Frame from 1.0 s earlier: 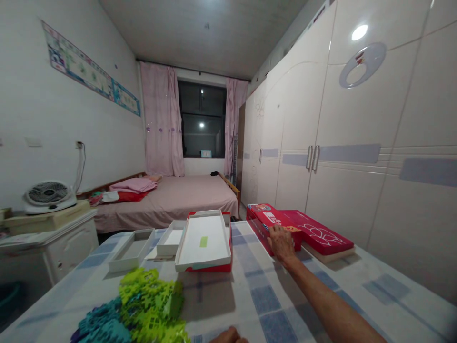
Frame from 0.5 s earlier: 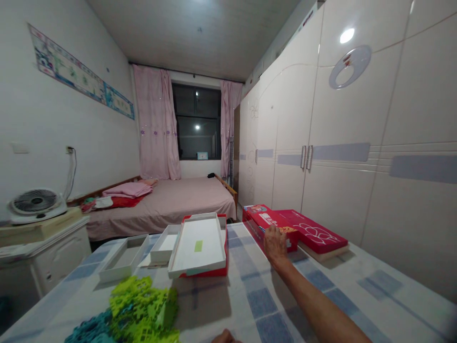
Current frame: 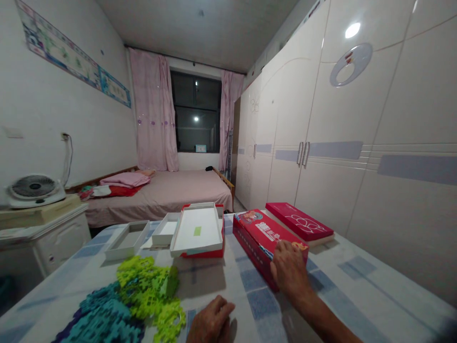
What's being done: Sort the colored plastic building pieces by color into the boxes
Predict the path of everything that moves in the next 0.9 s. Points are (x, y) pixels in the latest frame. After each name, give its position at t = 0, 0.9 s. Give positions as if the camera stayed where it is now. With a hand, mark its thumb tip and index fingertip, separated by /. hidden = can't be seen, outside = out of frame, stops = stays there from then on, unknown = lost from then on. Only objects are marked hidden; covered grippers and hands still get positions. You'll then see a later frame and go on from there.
red printed shoebox: (264, 242) (277, 290)
left hand: (224, 319)/(234, 311) (246, 308)/(262, 305)
right hand: (275, 260)/(274, 259) (264, 314)/(257, 309)

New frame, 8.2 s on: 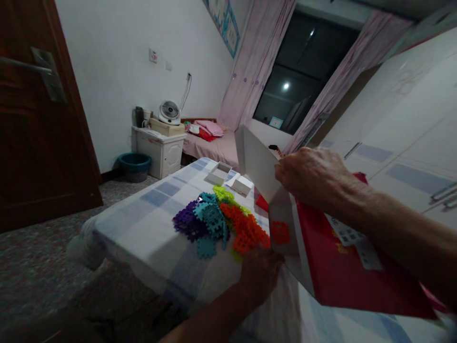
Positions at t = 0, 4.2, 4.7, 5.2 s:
red printed shoebox: (336, 248) (331, 223) stops
flat crimson box lid: hidden outside outside (450, 318)
left hand: (276, 256)/(282, 258) (255, 248)/(259, 246) stops

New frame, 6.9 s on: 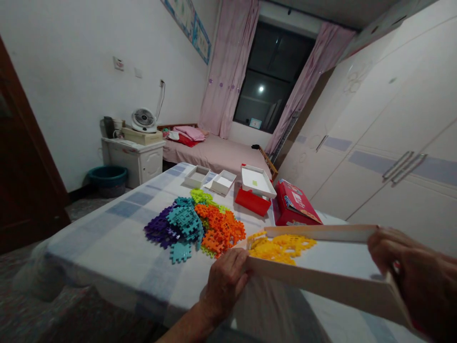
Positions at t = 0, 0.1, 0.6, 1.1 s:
shallow beige box tray: (321, 259) (311, 243) (268, 200) (255, 197)
yellow building pieces: (278, 248) (273, 239) (248, 212) (222, 223)
left hand: (247, 269)/(250, 257) (248, 263)/(247, 252) (245, 252)/(239, 251) (242, 246)/(237, 245)
right hand: (378, 231)/(382, 262) (364, 204)/(364, 236) (252, 142)/(272, 173) (213, 151)/(245, 169)

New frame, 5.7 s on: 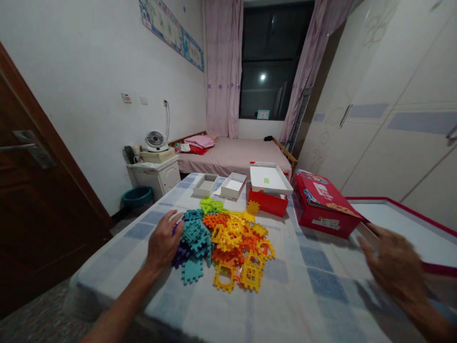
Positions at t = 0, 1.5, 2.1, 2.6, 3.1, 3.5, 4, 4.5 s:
pile of multicolored building pieces: (218, 243) (230, 245) (227, 245) (235, 247) (237, 247) (239, 247) (238, 244) (236, 237)
orange building pieces: (228, 248) (236, 258) (232, 249) (245, 257) (241, 244) (244, 245) (246, 256) (247, 236)
yellow building pieces: (243, 248) (256, 258) (252, 264) (258, 275) (260, 267) (261, 269) (270, 267) (258, 260)
left hand: (186, 225)/(186, 216) (233, 207)/(233, 201) (219, 198)/(221, 200) (258, 212)/(258, 203) (230, 202)/(225, 200) (244, 207)/(239, 203) (269, 223)/(267, 219) (197, 234)/(201, 224)
right hand: (336, 242)/(343, 226) (273, 224)/(270, 215) (250, 211)/(244, 213) (267, 208)/(259, 205) unknown

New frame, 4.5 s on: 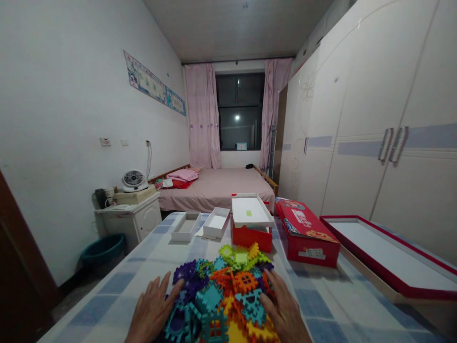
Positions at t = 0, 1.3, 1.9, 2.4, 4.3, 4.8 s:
flat crimson box lid: (382, 252) (382, 252) (382, 252) (382, 252) hidden (362, 238)
shallow beige box tray: (376, 276) (376, 276) (376, 276) (376, 276) hidden (373, 265)
pile of multicolored building pieces: (221, 293) (225, 318) (227, 312) (228, 318) (230, 313) (230, 313)
orange building pieces: (234, 289) (237, 318) (234, 312) (231, 322) (233, 317) (233, 317)
yellow building pieces: (250, 324) outside outside outside hidden hidden
left hand: (173, 300)/(179, 282) outside (195, 314)/(196, 281) (196, 292)/(193, 273) unknown
right hand: (263, 297)/(263, 274) (275, 322)/(274, 282) (261, 268)/(261, 253) (270, 305)/(269, 272) unknown

